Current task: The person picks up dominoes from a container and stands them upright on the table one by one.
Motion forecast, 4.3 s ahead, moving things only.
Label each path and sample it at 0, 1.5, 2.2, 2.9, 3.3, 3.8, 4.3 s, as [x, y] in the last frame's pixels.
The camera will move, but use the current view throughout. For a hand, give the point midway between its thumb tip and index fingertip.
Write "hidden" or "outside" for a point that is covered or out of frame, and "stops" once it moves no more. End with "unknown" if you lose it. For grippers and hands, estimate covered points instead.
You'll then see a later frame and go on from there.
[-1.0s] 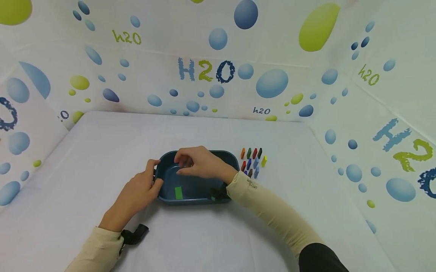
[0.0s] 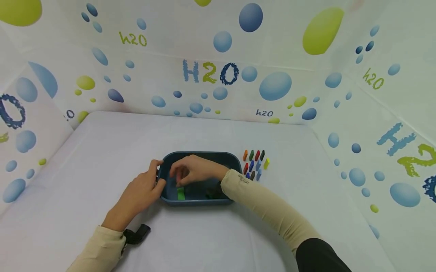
green domino: [181, 193] [186, 189] [185, 177] [192, 170] [209, 158] [230, 147] [246, 147]
right hand: [169, 182] [180, 194] [179, 178] [186, 171] [203, 160] [224, 149] [239, 149]

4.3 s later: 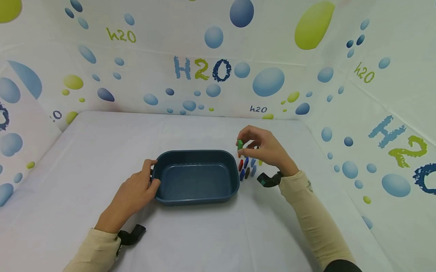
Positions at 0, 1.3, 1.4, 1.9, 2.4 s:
green domino: [240, 144] [263, 160] [263, 162] [262, 167] [262, 168]
right hand: [233, 147] [256, 162] [257, 164] [256, 169] [256, 170]

